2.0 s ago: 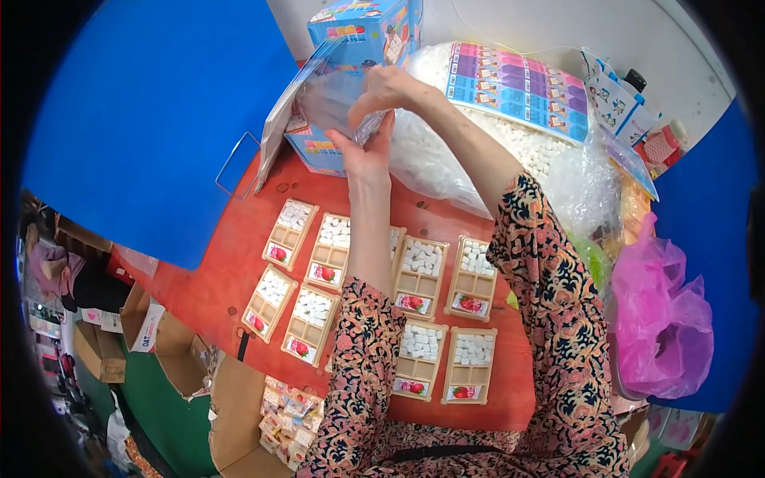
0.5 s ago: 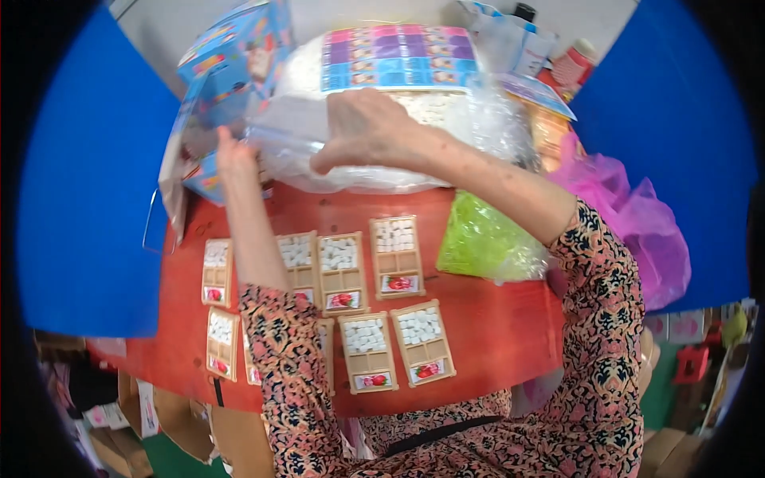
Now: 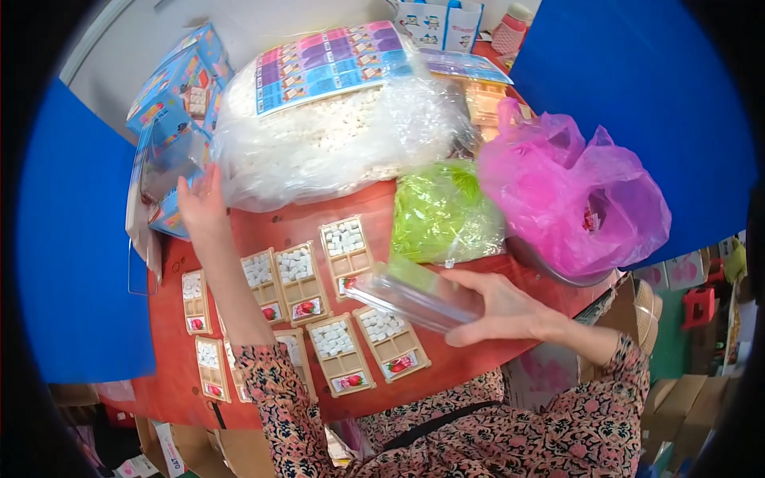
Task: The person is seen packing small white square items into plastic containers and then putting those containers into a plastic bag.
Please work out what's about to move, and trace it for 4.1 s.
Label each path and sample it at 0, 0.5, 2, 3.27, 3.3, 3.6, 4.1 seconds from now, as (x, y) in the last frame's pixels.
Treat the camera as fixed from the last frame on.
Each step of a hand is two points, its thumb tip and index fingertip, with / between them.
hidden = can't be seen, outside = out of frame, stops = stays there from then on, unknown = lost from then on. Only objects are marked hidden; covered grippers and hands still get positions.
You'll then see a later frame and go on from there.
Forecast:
stack of clear plastic lids: (412, 299) (464, 308) (465, 306) (424, 329) (424, 329) (413, 331) (387, 347)
left hand: (190, 171)/(206, 165) (456, 124)/(452, 116) (375, 293)/(377, 271) (435, 348)/(424, 303) (434, 348)/(422, 303) (421, 347)/(409, 304) (370, 349)/(380, 313)
right hand: (454, 342)/(442, 282) (490, 345)/(488, 296) (521, 319)/(462, 328) (419, 325)/(416, 324) (418, 325)/(415, 324) (408, 320)/(405, 325) (398, 302)/(401, 311)

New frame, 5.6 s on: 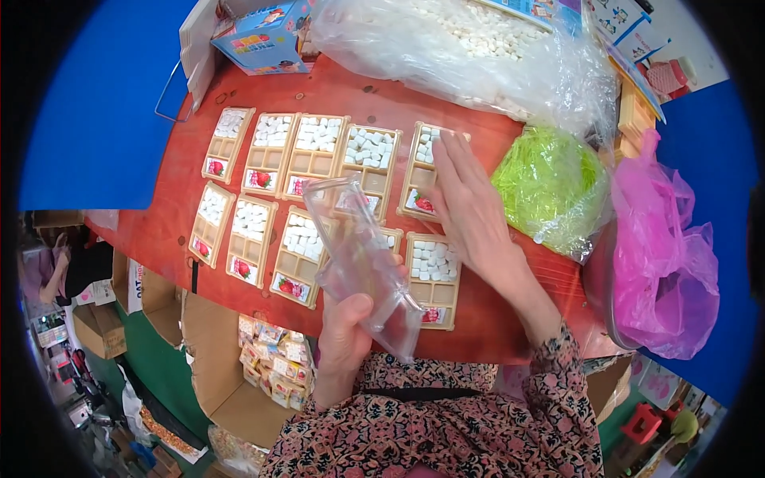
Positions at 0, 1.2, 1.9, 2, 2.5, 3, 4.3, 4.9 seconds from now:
stack of clear plastic lids: (362, 270) (363, 262) (346, 262) (344, 262) (349, 261) (354, 262) (353, 261) (366, 266)
clear plastic lid: (435, 171) (491, 219) (439, 166) (437, 168) (433, 169) (434, 172) (439, 163) (444, 162)
beige tray of white candies: (428, 171) (428, 171) (428, 171) (428, 171) (428, 171) (433, 173) (439, 163) (444, 162)
left hand: (363, 295)/(370, 244) (359, 287)/(366, 239) (338, 285)/(351, 237) (337, 285)/(351, 237) (346, 285)/(357, 236) (347, 285)/(359, 237) (345, 285)/(357, 237) (355, 285)/(377, 240)
right hand: (429, 189)/(439, 152) (469, 260)/(474, 255) (466, 160)/(465, 173) (467, 165)/(468, 176) (440, 181)/(449, 150) (421, 206)/(426, 167) (444, 146)/(446, 113) (425, 186)/(428, 158)

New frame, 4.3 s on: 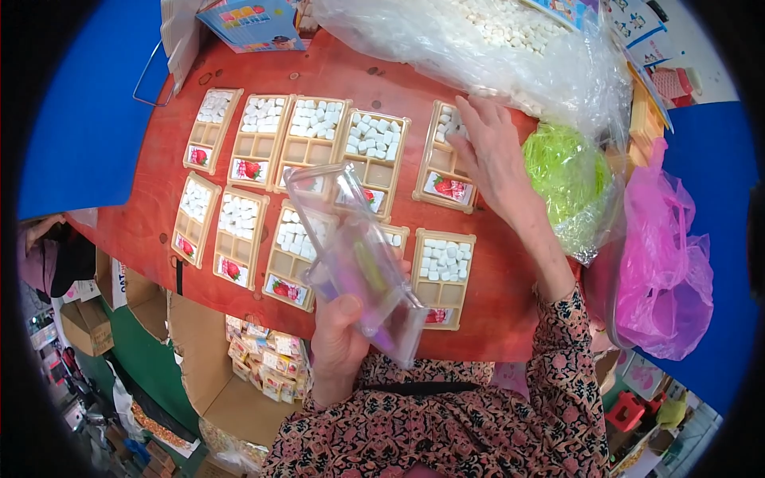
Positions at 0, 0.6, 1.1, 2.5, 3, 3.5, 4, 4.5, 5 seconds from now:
stack of clear plastic lids: (360, 265) (375, 271) (414, 282) (447, 287) (464, 289) (406, 277) (457, 296) stops
clear plastic lid: hidden hidden hidden hidden hidden (551, 282) (539, 272) stops
left hand: (355, 297)/(361, 235) (367, 296)/(385, 240) (423, 313)/(419, 246) (457, 316)/(452, 249) (474, 337)/(464, 254) (397, 298)/(406, 236) (471, 338)/(460, 253) (469, 358)/(463, 261) (468, 356)/(458, 259)
right hand: (457, 138)/(461, 103) (440, 183)/(444, 152) (407, 267)/(406, 255) (488, 312)/(489, 305) (471, 303)/(463, 307) (535, 321)/(540, 321) (484, 322)/(483, 314) (457, 329)/(454, 328) (458, 327)/(452, 325)

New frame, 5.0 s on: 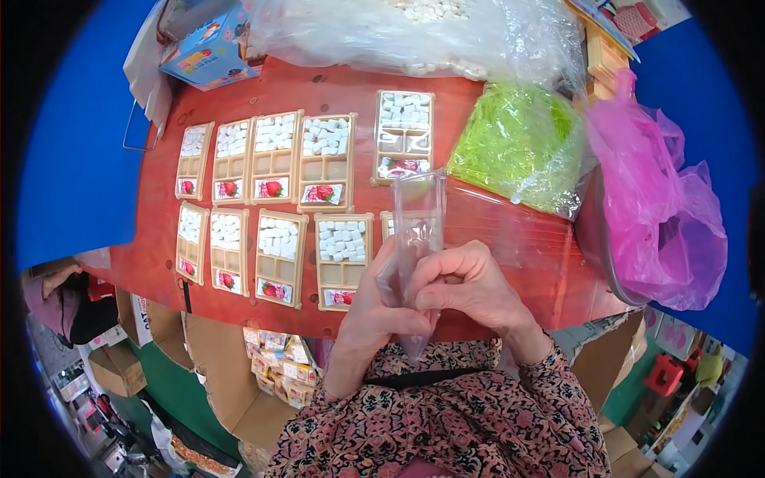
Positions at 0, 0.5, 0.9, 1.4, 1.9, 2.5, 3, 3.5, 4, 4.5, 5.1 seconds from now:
stack of clear plastic lids: (412, 265) (371, 267) (277, 260) (282, 254) (282, 261) (288, 257) (290, 262) (295, 267) (295, 272) (288, 279) (255, 278)
clear plastic lid: hidden hidden (323, 160) (329, 158) (323, 159) (335, 150) (339, 139) (321, 141) stops
clear plastic lid: hidden hidden hidden hidden hidden hidden hidden hidden hidden (212, 216) (252, 161)
beige tray of white candies: (325, 161) (325, 161) (325, 161) (325, 161) (325, 161) (336, 151) (341, 139) (321, 141) stops
left hand: (431, 327)/(418, 233) (377, 301)/(373, 227) (252, 266)/(263, 222) (271, 253)/(272, 221) (268, 267)/(273, 229) (274, 265)/(280, 225) (270, 271)/(285, 229) (286, 270)/(287, 228) (294, 284)/(299, 250) (252, 275)/(275, 238) (226, 276)/(245, 243)
right hand: (418, 298)/(412, 298) (395, 285)/(398, 293) (354, 193)/(358, 212) (356, 171)/(361, 189) (338, 178)/(339, 159) (342, 178)/(318, 149) (343, 163)/(329, 131) (297, 202)/(292, 181) (272, 257)/(273, 256) (257, 234)/(266, 241) (286, 143)/(289, 155)

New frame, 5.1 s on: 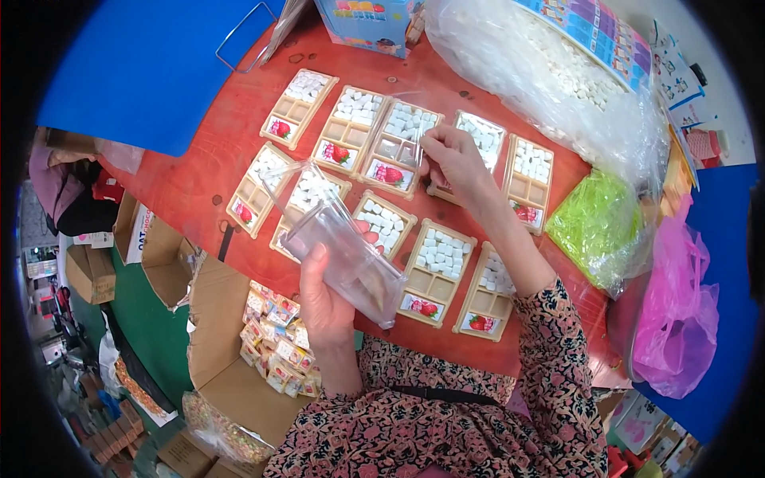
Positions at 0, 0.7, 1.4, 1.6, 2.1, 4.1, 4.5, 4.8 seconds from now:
stack of clear plastic lids: (342, 257) (349, 256) (381, 268) (380, 273) (381, 269) (329, 261) stops
clear plastic lid: (398, 141) (408, 146) (418, 134) stops
clear plastic lid: hidden hidden hidden hidden (368, 217) (360, 127) (360, 117) (362, 116)
beige tray of white candies: (348, 129) (348, 129) (348, 129) (348, 129) (348, 129) (360, 126) (361, 116) (363, 115)
left hand: (314, 244)/(337, 216) (320, 247)/(344, 218) (363, 253)/(368, 220) (373, 268)/(375, 229) (362, 262)/(377, 240) (285, 244)/(317, 217) stops
right hand: (421, 139)/(419, 151) (399, 165)/(399, 129) (355, 229)/(355, 222) (354, 246)/(352, 241) (357, 232)/(358, 240) (370, 171)/(357, 135) (367, 159)/(357, 126) (343, 155)/(341, 130)

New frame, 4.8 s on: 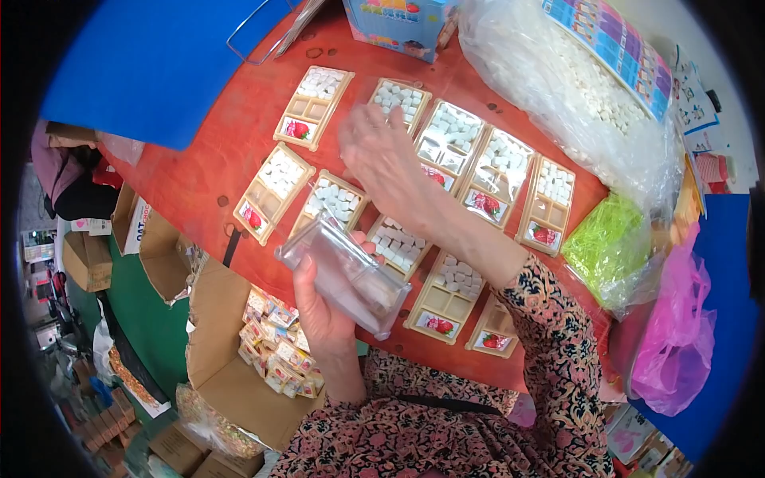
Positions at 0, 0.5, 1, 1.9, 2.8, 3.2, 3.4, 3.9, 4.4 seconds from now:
stack of clear plastic lids: (344, 274) (343, 277) (338, 273) (352, 114) (325, 142) (321, 196) (326, 207) (298, 174) (315, 194)
clear plastic lid: (385, 122) (393, 119) (388, 122) (393, 119) (396, 114) stops
beige tray of white candies: (387, 122) (396, 119) (391, 121) (397, 118) (398, 111) stops
left hand: (300, 257)/(331, 227) (299, 261)/(329, 230) (293, 260)/(324, 225) (367, 76)/(361, 83) (323, 96)/(334, 99) (328, 165)/(333, 144) (327, 172)/(338, 158) (308, 152)/(298, 125) (302, 177)/(332, 141)
right hand: (362, 162)/(362, 135) (345, 149)/(362, 119) (361, 88)/(388, 72) (425, 107)/(421, 110) (367, 162)/(370, 145) (323, 136)/(317, 149) (323, 146)/(317, 155) (325, 124)/(324, 136) (306, 153)/(302, 157)

